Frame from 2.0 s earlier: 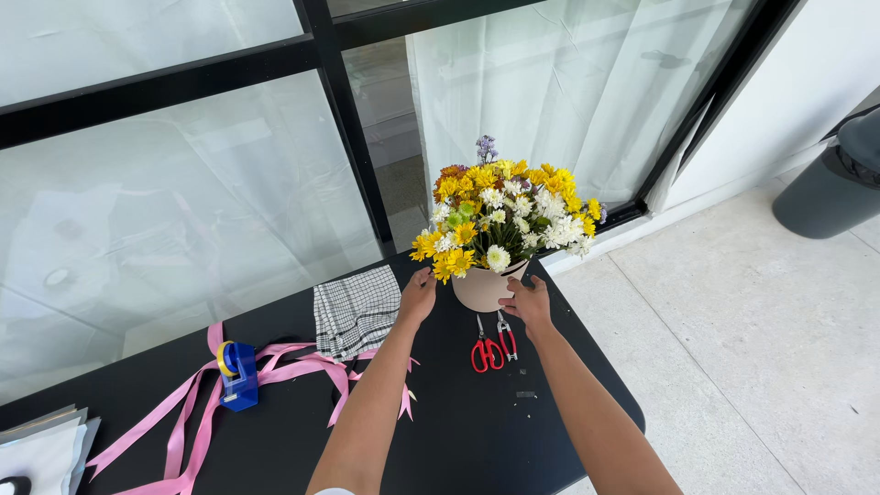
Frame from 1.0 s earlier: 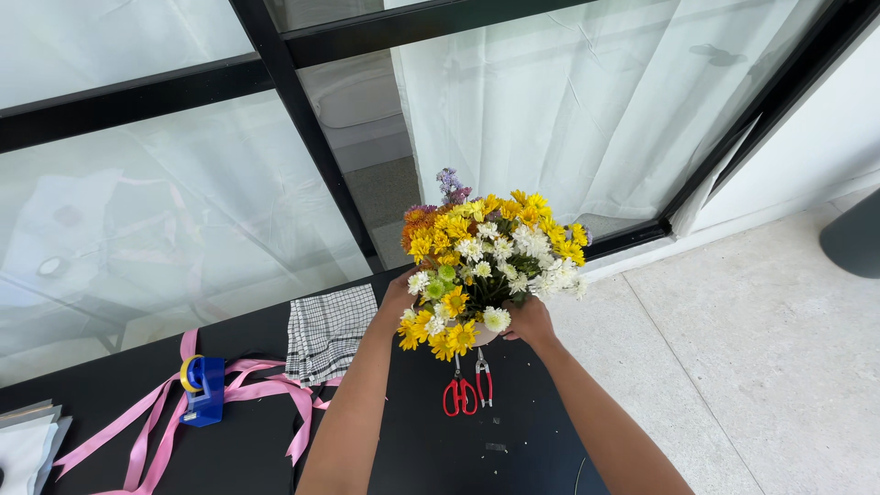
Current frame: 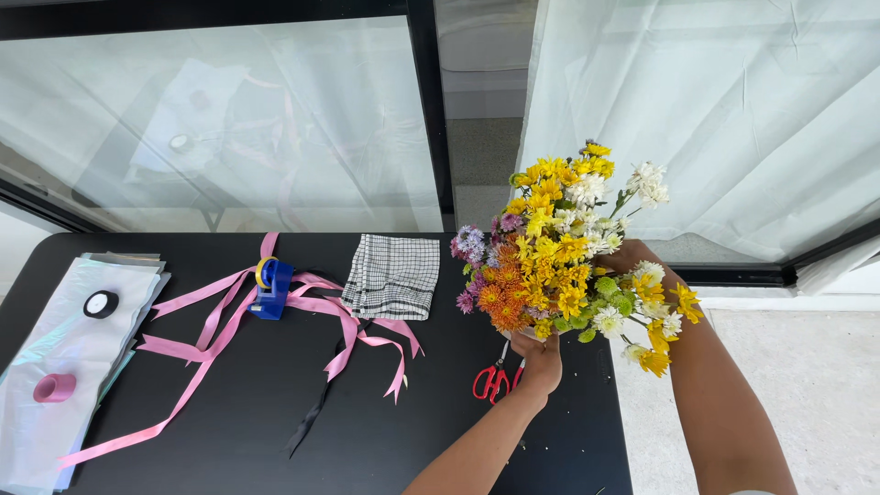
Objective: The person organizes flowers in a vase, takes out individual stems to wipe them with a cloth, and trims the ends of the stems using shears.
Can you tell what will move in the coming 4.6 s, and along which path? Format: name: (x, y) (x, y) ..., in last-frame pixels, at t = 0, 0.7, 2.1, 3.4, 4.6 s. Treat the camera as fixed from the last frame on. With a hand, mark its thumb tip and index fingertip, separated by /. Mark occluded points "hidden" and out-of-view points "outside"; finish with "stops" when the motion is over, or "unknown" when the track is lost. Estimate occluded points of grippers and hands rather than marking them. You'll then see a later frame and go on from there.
lavender flower stem: (472, 247) (472, 247) (472, 247) (480, 237) (428, 245)
left hand: (552, 336)/(511, 335) (449, 257)/(433, 230) (503, 285)/(507, 270) (511, 273)/(496, 289) (492, 256)/(477, 270)
right hand: (611, 282)/(617, 259) (446, 335)/(437, 317) (523, 282)/(550, 251) (544, 278)/(576, 253) (535, 276)/(571, 253)

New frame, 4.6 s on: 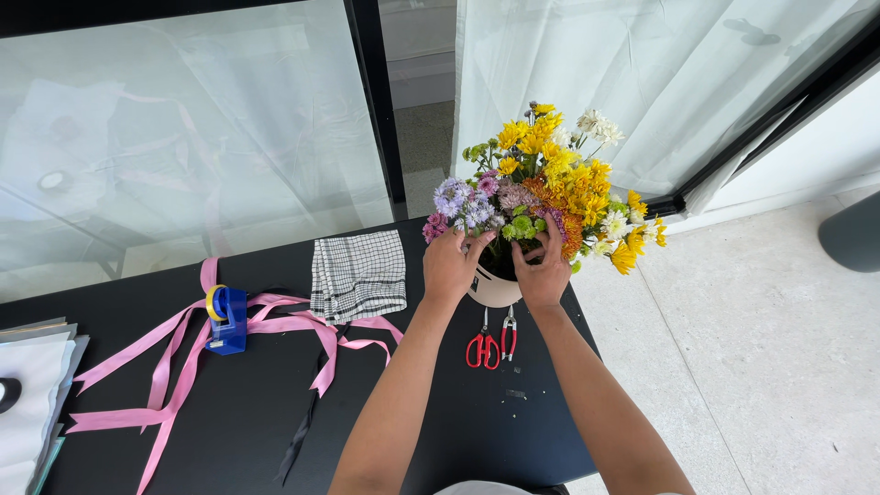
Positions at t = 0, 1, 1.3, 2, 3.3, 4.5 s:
lavender flower stem: (470, 220) (289, 292) (254, 386) outside outside outside
left hand: (487, 230)/(471, 248) (319, 275)/(314, 273) (279, 340)/(283, 347) (527, 445)/(516, 422) outside outside
right hand: (517, 244)/(549, 214) (508, 360)/(498, 348) (483, 426)/(480, 420) outside outside outside

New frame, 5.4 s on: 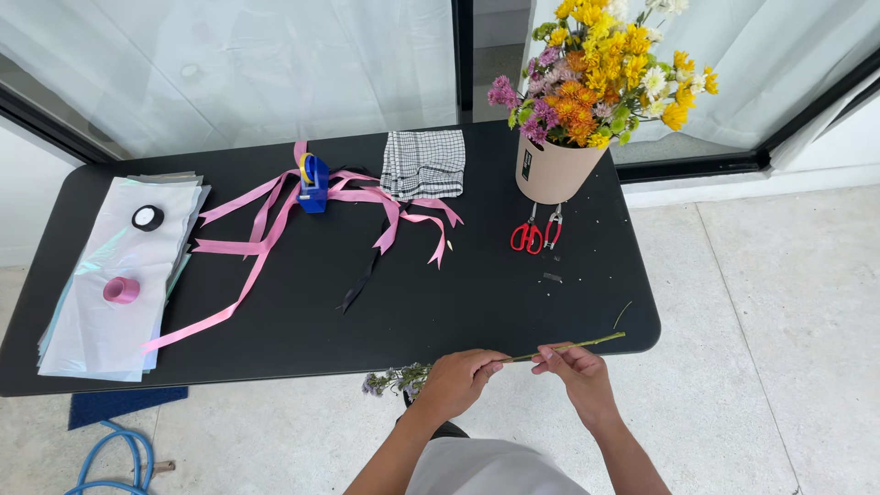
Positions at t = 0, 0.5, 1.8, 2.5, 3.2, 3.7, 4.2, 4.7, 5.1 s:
lavender flower stem: (484, 363) (355, 310) (244, 208) (210, 97) (212, 80) (269, 102) (305, 94) (292, 95) (301, 109)
black and white checked cloth: (424, 165) (424, 165) (411, 130) (284, 242) (342, 247) (380, 305) (394, 252) (384, 280) (397, 304)
left hand: (496, 363)/(510, 362) (379, 296)/(391, 308) (269, 225)/(286, 217) (236, 164)/(253, 173) (292, 170)/(318, 178) (326, 180)/(350, 191) (341, 180)/(365, 196) (339, 181)/(363, 201) (350, 184)/(371, 200)
right hand: (544, 352)/(537, 349) (409, 286)/(408, 283) (428, 96)/(411, 94) (281, 204)/(281, 194) (316, 214)/(314, 199) (384, 256)/(379, 254) (393, 200)/(379, 199) (374, 236)/(369, 228) (402, 257)/(397, 253)

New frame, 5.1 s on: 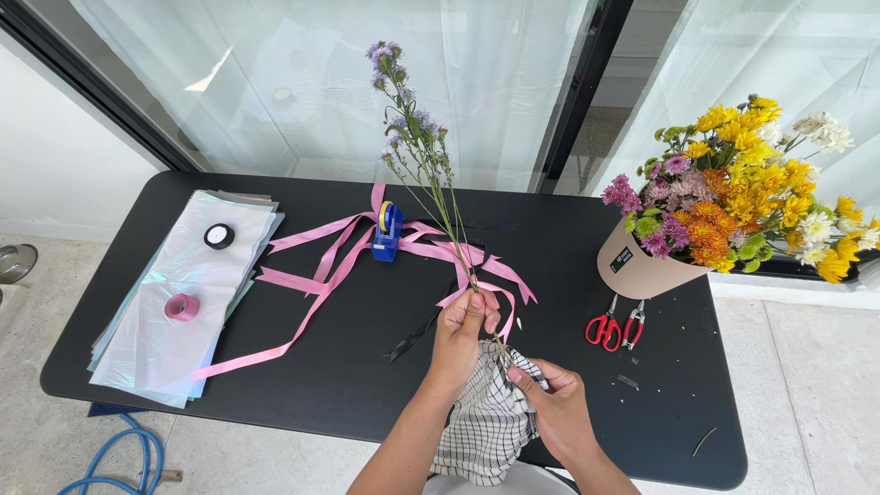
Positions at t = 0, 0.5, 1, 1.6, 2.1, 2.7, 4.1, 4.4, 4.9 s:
lavender flower stem: (443, 206) (469, 230) (431, 224) (446, 215) (460, 209) (433, 195) (432, 196) (445, 192) (425, 239)
black and white checked cloth: (490, 412) (521, 371) (521, 345) (490, 390) (493, 390) (483, 396) (520, 404) (497, 383) (526, 406)
left hand: (481, 294)/(499, 314) (491, 298)/(505, 319) (452, 276)/(468, 293) (471, 283)/(480, 298) (462, 281)/(484, 270) (450, 268)/(459, 259) (442, 227)/(452, 196) (452, 228)/(462, 199) (432, 249)/(438, 244)
right hand: (511, 371)/(505, 364) (549, 342)/(538, 343) (560, 321)/(544, 319) (497, 367)/(510, 372) (489, 359)/(503, 363) (497, 348)/(502, 354) (532, 349)/(533, 354) (478, 376)/(478, 375) (509, 380)/(545, 348)

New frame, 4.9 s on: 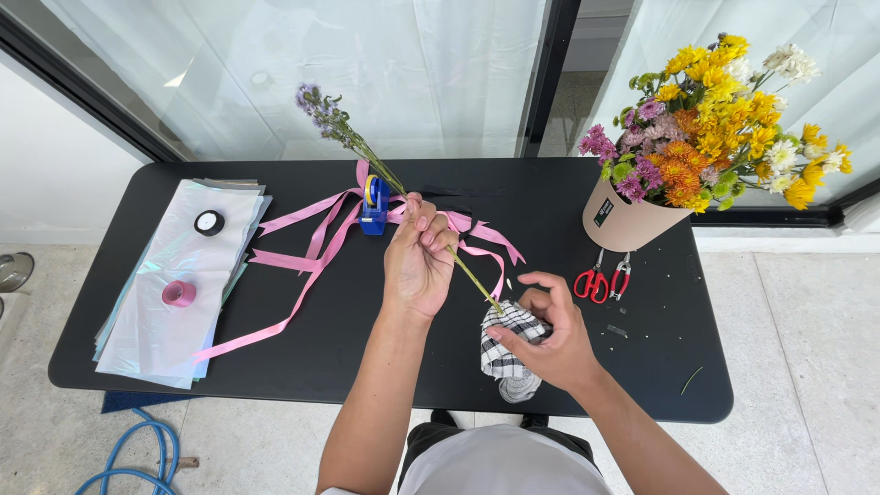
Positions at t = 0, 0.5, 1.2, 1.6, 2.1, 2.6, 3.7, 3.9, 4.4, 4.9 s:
lavender flower stem: (403, 193) (450, 242) (408, 238) (372, 246) (318, 318) (358, 294) (476, 253) (538, 246) (593, 244) (636, 256)
black and white checked cloth: (512, 346) (477, 313) (499, 301) (506, 315) (501, 240) (500, 228) stops
red-handled pruning shears: (620, 276) (620, 276) (620, 276) (620, 276) (620, 276) (620, 276) (636, 291) (644, 299) (617, 340) (601, 349)
left hand: (410, 202)/(416, 197) (446, 234)/(447, 236) (414, 231)/(419, 228) (425, 239)/(413, 226) (389, 307)/(376, 301) (451, 310)/(443, 304) (529, 309)/(538, 311) (571, 300)/(572, 298) (586, 305)/(589, 319) (585, 313)/(583, 328)
right hand: (494, 323)/(527, 290) (480, 285)/(474, 272) (500, 255)/(500, 248) (515, 248)/(512, 245) (541, 189)/(537, 188) (597, 290)/(598, 283) (639, 287)/(628, 286) (644, 305)/(638, 281) (618, 352)/(634, 310) (627, 334)/(592, 323)

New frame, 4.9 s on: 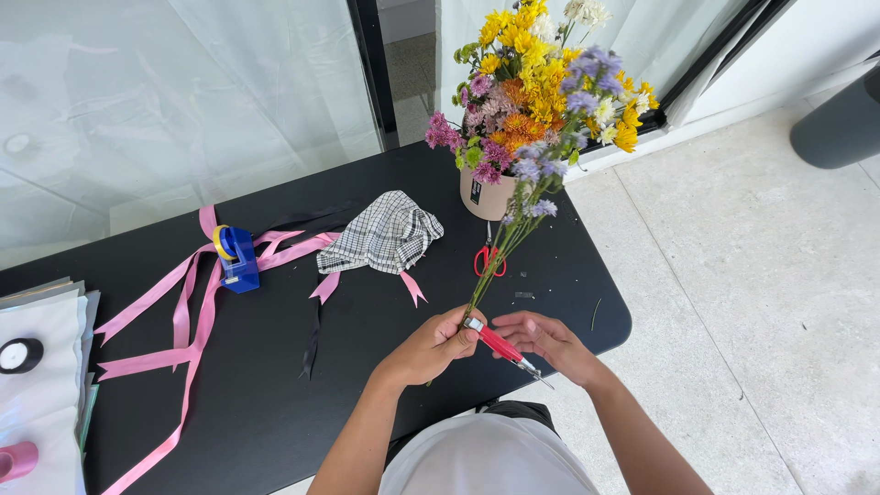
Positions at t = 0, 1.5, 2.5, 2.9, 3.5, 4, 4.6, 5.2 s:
lavender flower stem: (506, 247) (431, 261) (447, 273) (440, 271) (325, 322) (393, 323) (433, 312) (446, 309)
red-handled pruning shears: (505, 348) (501, 340) (490, 330) (489, 348) (526, 360) (543, 358) (567, 348) (573, 339)
left hand: (477, 323)/(482, 336) (458, 311)/(472, 302) (471, 338)/(469, 333) (478, 340)/(474, 325) (408, 320)/(425, 330) (442, 321)/(452, 324) (473, 311)/(480, 314) (484, 309)/(492, 311)
right hand: (524, 323)/(491, 319) (497, 376)/(481, 340) (504, 341)/(514, 288) (478, 360)/(468, 307) (508, 364)/(504, 344) (526, 367)/(525, 342) (551, 358)/(547, 332) (559, 351)/(553, 328)

